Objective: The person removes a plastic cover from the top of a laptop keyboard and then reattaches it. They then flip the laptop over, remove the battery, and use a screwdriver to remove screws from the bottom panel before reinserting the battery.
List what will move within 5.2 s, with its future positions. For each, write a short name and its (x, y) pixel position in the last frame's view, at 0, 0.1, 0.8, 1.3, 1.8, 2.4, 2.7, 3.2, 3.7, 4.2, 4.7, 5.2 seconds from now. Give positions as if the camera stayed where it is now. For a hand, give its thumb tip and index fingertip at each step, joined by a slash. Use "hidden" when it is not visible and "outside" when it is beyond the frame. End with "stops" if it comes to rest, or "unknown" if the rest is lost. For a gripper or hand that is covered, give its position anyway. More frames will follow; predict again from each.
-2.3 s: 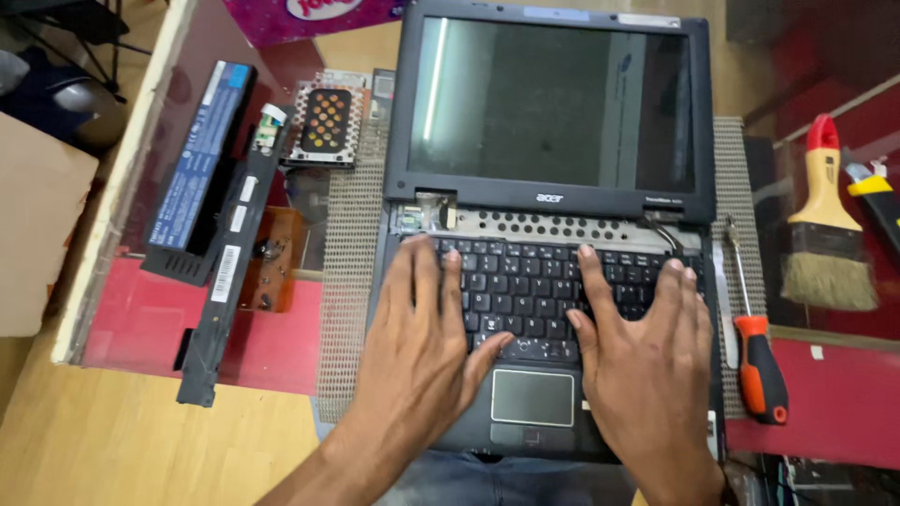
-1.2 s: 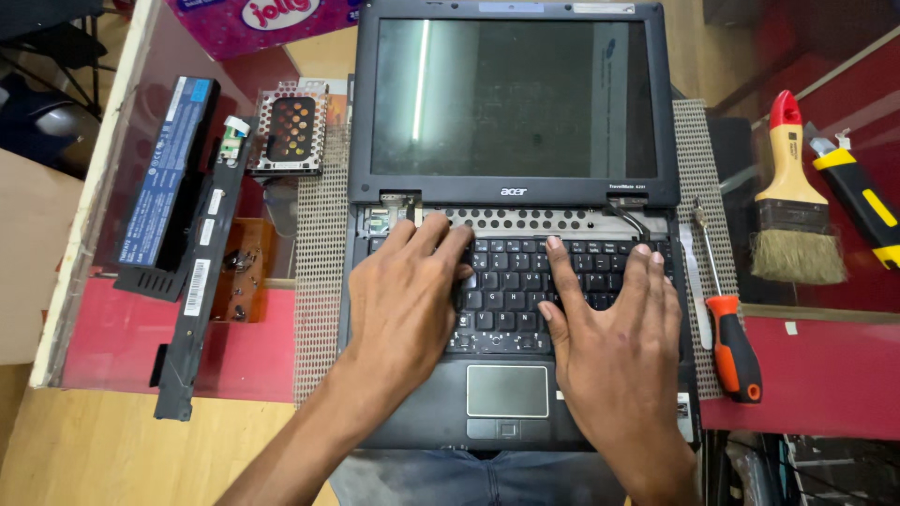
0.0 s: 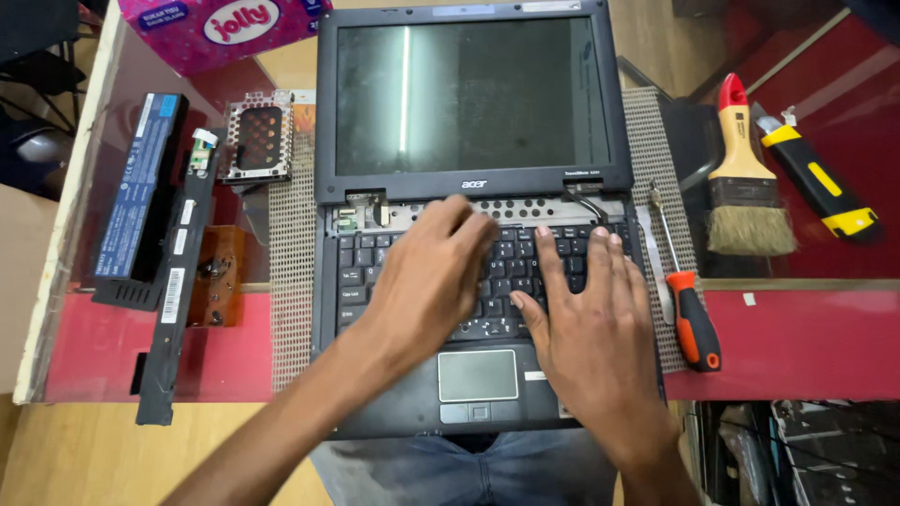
left hand: (489, 246)/(486, 245) (511, 249)/(517, 237) (504, 243)/(516, 236) (503, 243)/(515, 238) (508, 233)/(518, 231) (514, 260)/(592, 233) (550, 272)/(592, 236) (532, 276)/(581, 248) (517, 256)/(587, 211) (540, 222)/(573, 190) (464, 392)/(431, 306) (498, 441)/(436, 346)
right hand: (518, 303)/(545, 237) (522, 306)/(547, 242) (541, 294)/(541, 238) (561, 286)/(531, 239) (583, 285)/(550, 239) (626, 264)/(615, 237) (621, 271)/(618, 235) (587, 352)/(590, 306) (582, 355)/(587, 308) (578, 356)/(585, 307) (553, 380)/(582, 311) (502, 421)/(507, 335)

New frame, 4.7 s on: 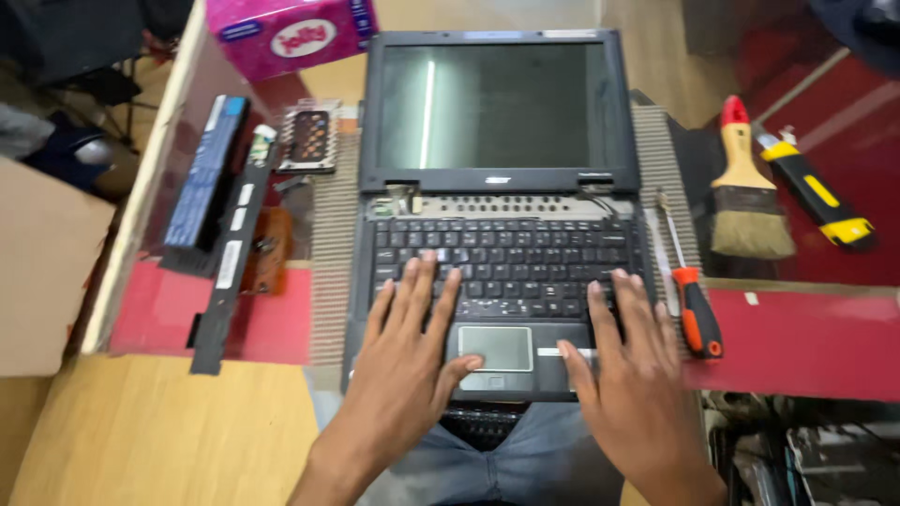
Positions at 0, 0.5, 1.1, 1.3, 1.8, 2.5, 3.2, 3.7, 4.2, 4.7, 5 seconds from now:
long black plastic hinge cover strip: (232, 245) (232, 245) (232, 245) (232, 245) (232, 245) (232, 245) (246, 219) (524, 253) (558, 287) stops
left hand: (483, 362)/(458, 280) (511, 416)/(460, 315) (449, 392)/(470, 315) (443, 385)/(480, 312) (463, 388)/(479, 310) (234, 339)/(167, 309) (206, 373)/(188, 328) (451, 440)/(479, 389) (510, 456)/(484, 382) (484, 443)/(487, 394) (491, 438)/(475, 397)
right hand: (565, 357)/(594, 294) (516, 391)/(524, 312) (549, 358)/(522, 312) (549, 359)/(517, 310) (546, 349)/(527, 310) (545, 350)/(530, 311) (543, 352)/(525, 313) (514, 405)/(521, 318) (524, 380)/(512, 308) (531, 386)/(509, 319) (532, 378)/(507, 330)

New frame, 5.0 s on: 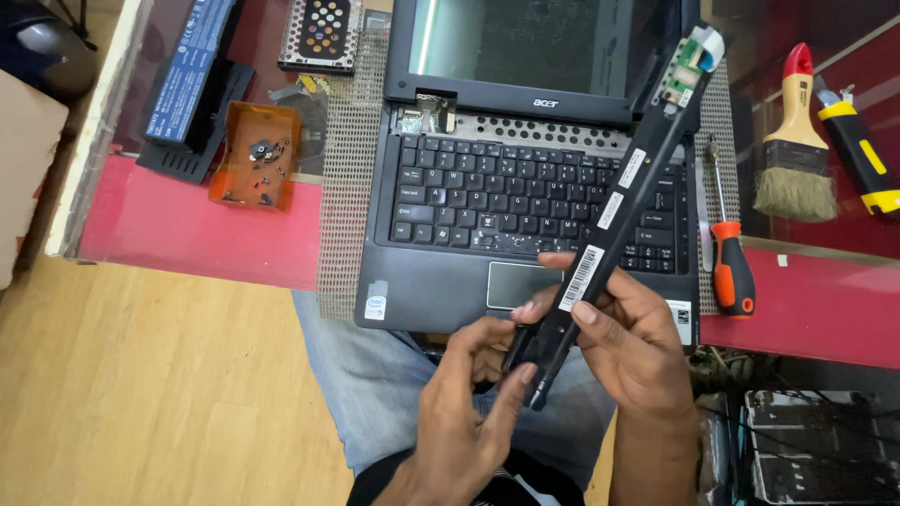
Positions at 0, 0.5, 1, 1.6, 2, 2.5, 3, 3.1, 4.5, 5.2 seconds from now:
long black plastic hinge cover strip: (607, 225) (605, 230) (601, 226) (625, 155) (569, 167) (565, 171) (564, 172) (561, 168) (546, 139) (551, 151)
left hand: (527, 376)/(509, 334) (511, 375)/(512, 343) (477, 328)/(484, 310) (470, 329)/(482, 311) (361, 145)/(383, 140) (399, 107)/(407, 110) (426, 110)/(438, 105) (431, 112)/(446, 103) (410, 126)/(407, 122) (404, 104)/(403, 92)
right hand: (581, 316)/(549, 267) (582, 318)/(548, 281) (619, 306)/(555, 284) (645, 275)/(651, 221) (604, 238)/(604, 189) (598, 240)/(602, 191) (608, 235)/(601, 188) (608, 236)/(598, 187) (575, 177)/(556, 132) (576, 186)/(564, 143)

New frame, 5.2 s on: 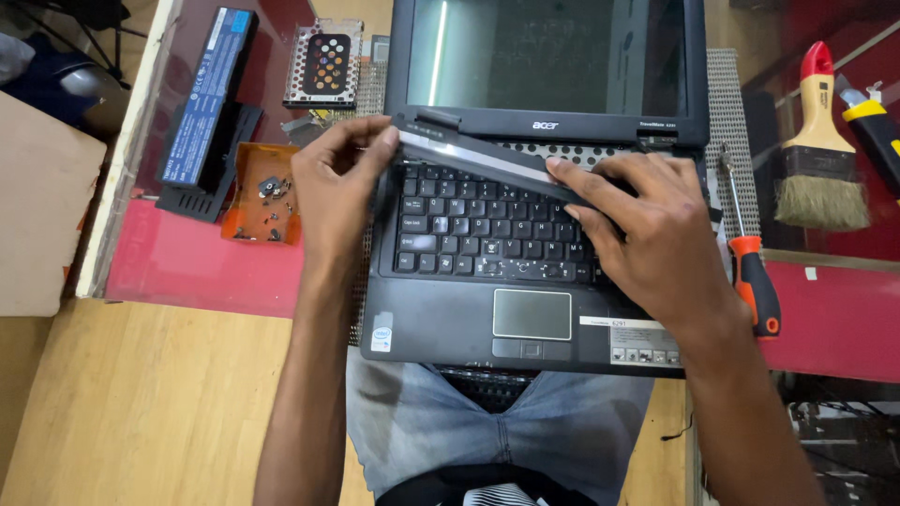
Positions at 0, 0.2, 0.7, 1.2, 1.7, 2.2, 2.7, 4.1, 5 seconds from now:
left hand: (395, 142)/(394, 129) (397, 158)/(389, 150) (373, 170)/(404, 167) (392, 178)/(412, 166) (361, 193)/(396, 155) (368, 193)/(402, 154) (371, 201)/(402, 149) (377, 169)/(397, 135) (379, 150)/(403, 129)
right hand: (573, 213)/(556, 172) (581, 209)/(565, 158) (597, 194)/(573, 182) (590, 193)/(560, 182) (598, 206)/(559, 187) (600, 203)/(565, 184) (595, 204)/(562, 188) (579, 200)/(557, 192) (570, 201)/(558, 195)

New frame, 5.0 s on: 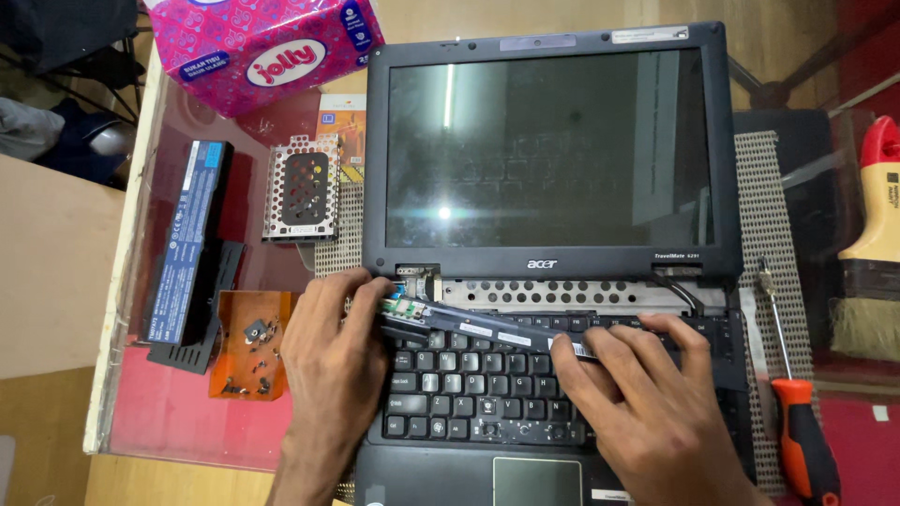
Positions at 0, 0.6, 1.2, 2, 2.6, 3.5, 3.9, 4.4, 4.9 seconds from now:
long black plastic hinge cover strip: (554, 344) (552, 342) (554, 343) (557, 342) (554, 343) (555, 318) (548, 292) stops
left hand: (360, 306)/(382, 288) (343, 349)/(380, 284) (352, 338)/(384, 280) (358, 339)/(395, 286) (370, 369)/(394, 300) (379, 315)/(388, 294) (387, 306)/(384, 294) (372, 288)/(384, 289) (401, 297)/(397, 294)
right hand: (577, 368)/(563, 361) (578, 367)/(560, 362) (581, 355)/(563, 358) (586, 364)/(562, 358) (588, 360)/(565, 361) (604, 333)/(591, 334) (742, 306)/(726, 295) (741, 306)/(746, 261) (723, 316)/(722, 293)

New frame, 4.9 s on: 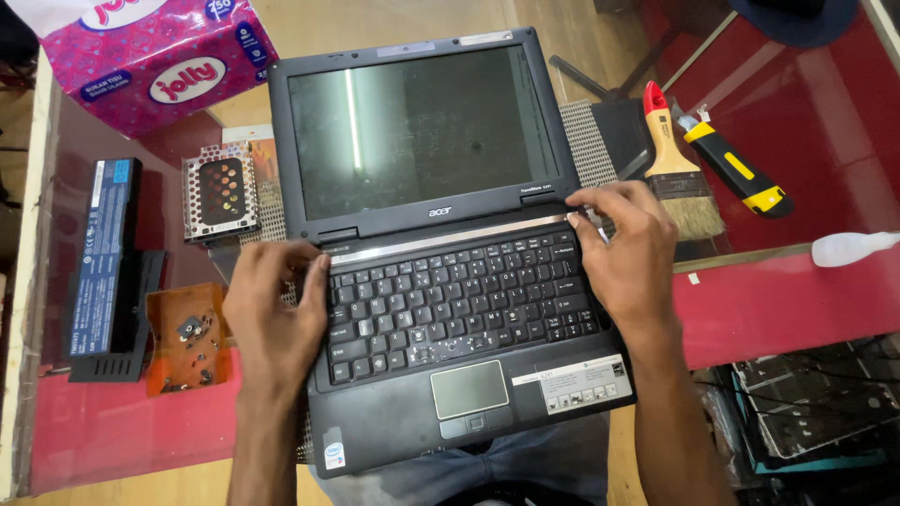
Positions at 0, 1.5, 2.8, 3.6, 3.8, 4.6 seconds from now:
left hand: (325, 261)/(320, 256) (330, 271)/(343, 240) (439, 340)/(404, 279) (485, 345)/(455, 267) (477, 337)/(455, 265) (497, 327)/(456, 263)
right hand: (574, 228)/(566, 207) (556, 224)/(528, 208) (521, 303)/(502, 260) (515, 313)/(507, 259) (500, 324)/(509, 259) (534, 341)/(528, 278)

